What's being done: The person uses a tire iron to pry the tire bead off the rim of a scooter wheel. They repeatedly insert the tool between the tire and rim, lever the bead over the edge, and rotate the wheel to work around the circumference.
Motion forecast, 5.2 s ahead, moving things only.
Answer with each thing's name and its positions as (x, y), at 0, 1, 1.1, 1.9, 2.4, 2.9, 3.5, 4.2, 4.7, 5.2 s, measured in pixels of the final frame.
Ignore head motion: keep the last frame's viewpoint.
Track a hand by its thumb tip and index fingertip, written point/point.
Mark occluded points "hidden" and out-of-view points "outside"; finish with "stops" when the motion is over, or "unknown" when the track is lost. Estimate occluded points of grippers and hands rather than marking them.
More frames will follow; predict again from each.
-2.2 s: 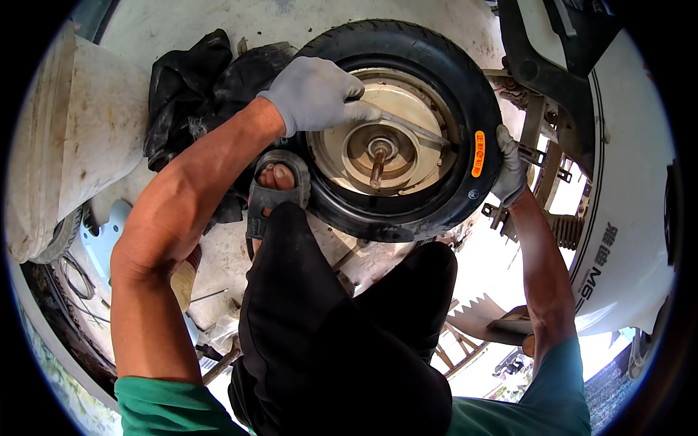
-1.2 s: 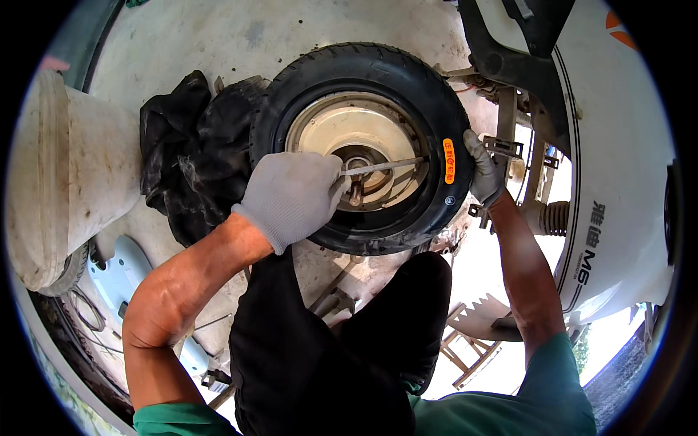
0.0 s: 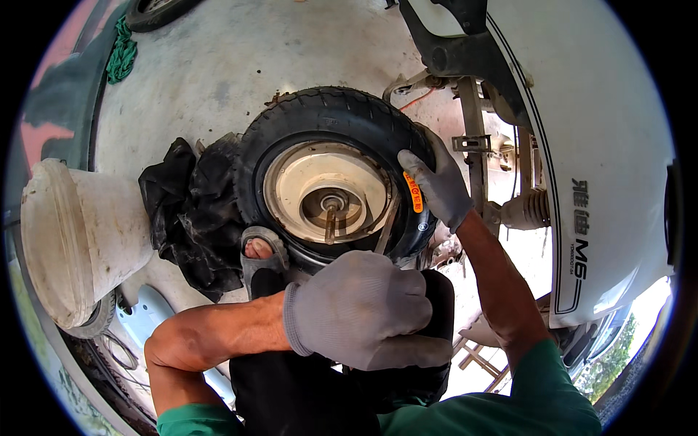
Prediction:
metal tire iron with red handle: (384, 238) (235, 219) (240, 216) (283, 234) (241, 208) (323, 182) (335, 178) (343, 201) (395, 227) (432, 235)
left hand: (428, 355)/(409, 327) (104, 182)/(170, 226) (114, 178)/(178, 224) (264, 245)/(254, 228) (202, 219)/(193, 216) (303, 183)/(283, 172) (320, 180)/(298, 170) (323, 247)/(328, 213) (437, 353)/(397, 319) (526, 324)/(487, 300)
right hand: (399, 154)/(414, 127) (405, 151)/(410, 127) (406, 150)/(411, 127) (419, 156)/(420, 133) (433, 155)/(423, 138) (437, 152)/(423, 139) (440, 153)/(429, 139) (429, 158)/(416, 141) (433, 167)/(404, 147) (444, 158)/(413, 152)

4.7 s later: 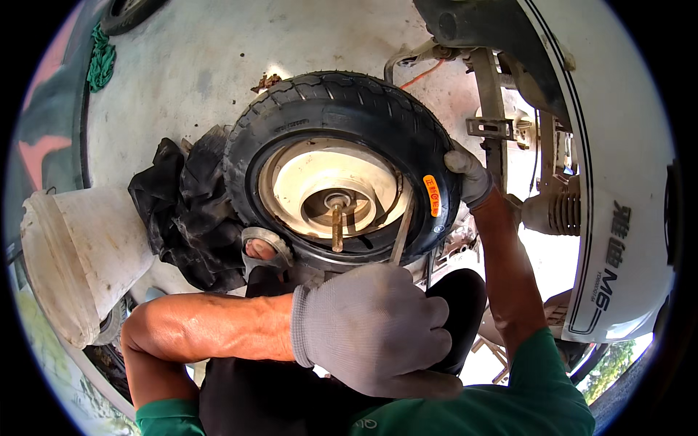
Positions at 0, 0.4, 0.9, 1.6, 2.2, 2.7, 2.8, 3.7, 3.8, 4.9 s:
metal tire iron with red handle: (399, 242) (444, 244) (457, 197) (453, 217) (435, 242) (428, 238) (428, 235) (393, 238) (392, 246) (364, 243)
left hand: (436, 387)/(397, 349) (536, 355)/(499, 321) (588, 263)/(553, 243) (546, 310)/(520, 277) (473, 343)/(462, 323) (451, 333)/(439, 309) (443, 332)/(430, 306) (394, 313)/(387, 306) (392, 339)/(379, 327) (332, 288)/(332, 281)
right hand: (446, 156)/(413, 130) (459, 143)/(424, 136) (447, 130)/(407, 127) (424, 158)/(427, 134) (427, 171)/(429, 150) (423, 164)/(426, 149) (425, 163)/(427, 147) (423, 184)/(441, 157) (424, 184)/(440, 156) (434, 187)/(443, 158)

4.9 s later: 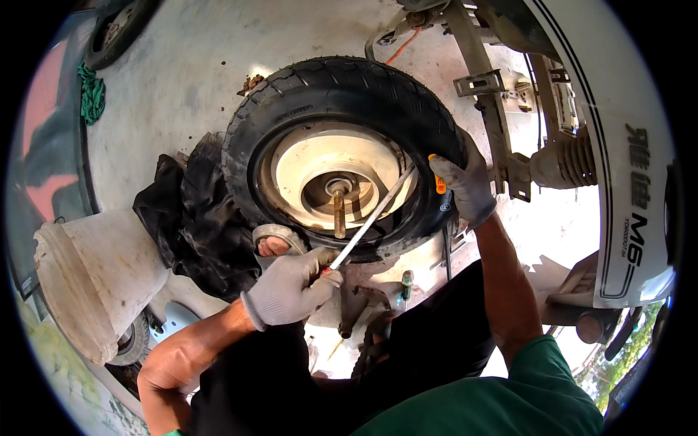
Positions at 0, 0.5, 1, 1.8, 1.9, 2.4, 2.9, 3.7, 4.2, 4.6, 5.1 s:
metal tire iron with red handle: (366, 226) (355, 208) (340, 228) (355, 174) (350, 167) (349, 162) (352, 161) (370, 187) (417, 232) (437, 251) (419, 239)
left hand: (337, 277)/(339, 271) (316, 244)/(315, 255) (276, 271)/(268, 270) (319, 172)/(315, 166) (315, 163)/(312, 155) (315, 160)/(317, 149) (318, 150)/(316, 139) (343, 204)/(338, 183) (473, 354)/(440, 326) (475, 346)/(467, 331) (477, 336)/(453, 320)
right hand: (433, 157)/(439, 127) (427, 158)/(435, 126) (434, 161)/(438, 130) (445, 160)/(445, 131) (443, 161)/(443, 130) (448, 165)/(447, 138) (461, 174)/(445, 150) (467, 175)/(448, 154) (464, 179)/(443, 153) (459, 184)/(440, 157) (431, 155)/(446, 109)

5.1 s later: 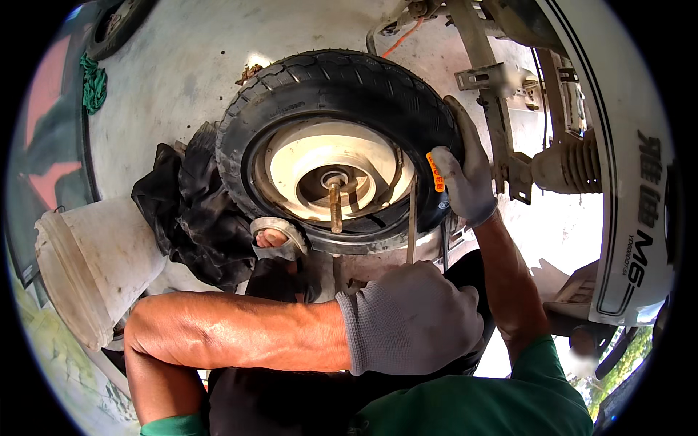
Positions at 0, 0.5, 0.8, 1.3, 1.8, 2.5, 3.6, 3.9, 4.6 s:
metal tire iron with red handle: (411, 238) (439, 240) (453, 237) (445, 237) (447, 235) (433, 242) (432, 231) (433, 228) (409, 224)
left hand: (465, 342)/(441, 324) (493, 330)/(490, 314) (502, 321)/(498, 310) (500, 319)/(494, 312) (495, 320)/(491, 318) (463, 330)/(460, 323) (474, 312)/(471, 309) (478, 309)/(478, 305) (449, 292)/(448, 291)
right hand: (429, 151)/(448, 104) (410, 127)/(407, 95) (411, 128)/(412, 95) (410, 134)/(410, 98) (405, 125)/(417, 84) (392, 120)/(409, 75) (388, 109)/(402, 76) (392, 109)/(404, 80) (370, 110)/(379, 83)

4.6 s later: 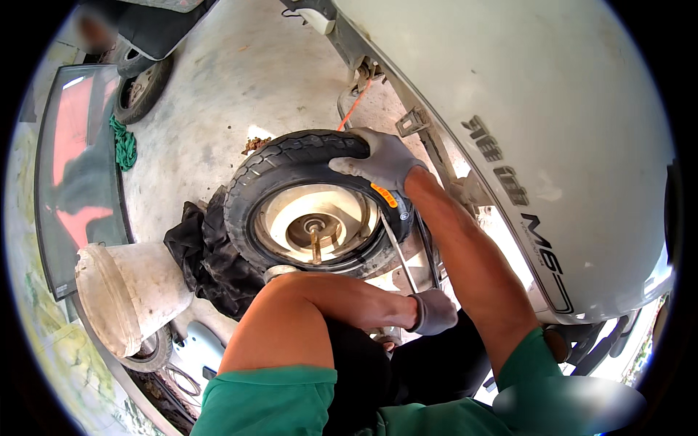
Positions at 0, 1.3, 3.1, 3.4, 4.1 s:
metal tire iron with red handle: (401, 259) (395, 264) (374, 264) (376, 269) (402, 262)
left hand: (443, 319)/(443, 318) (422, 349)/(418, 343) (376, 292)/(358, 283) (353, 314)/(334, 293) (427, 275)/(436, 284)
right hand: (334, 168)/(348, 142) (349, 160)/(380, 138) (346, 156)/(376, 137) (348, 158)/(380, 142) (348, 157)/(376, 144)

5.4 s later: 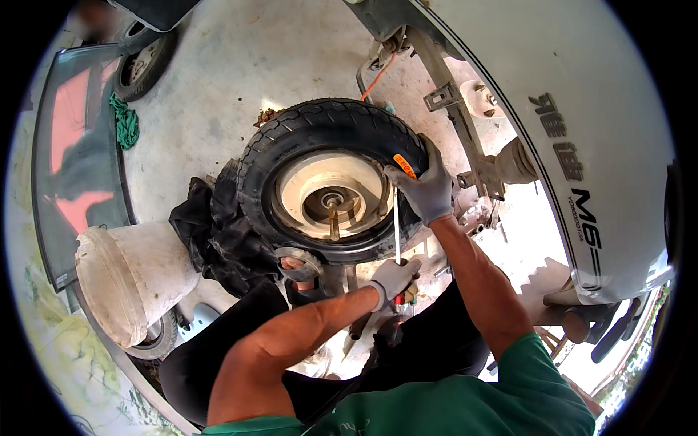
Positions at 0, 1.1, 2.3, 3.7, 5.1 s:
metal tire iron with red handle: (397, 242) (355, 207) (350, 202) (397, 253) (354, 245)
left hand: (419, 261)/(416, 279) (321, 210)/(321, 202) (316, 203)/(311, 193) (423, 276)/(419, 285) (345, 284)/(334, 287)
right hand: (389, 170)/(422, 137) (389, 172)/(424, 139) (387, 174)/(420, 140) (400, 163)/(412, 142) (395, 144)/(399, 130)

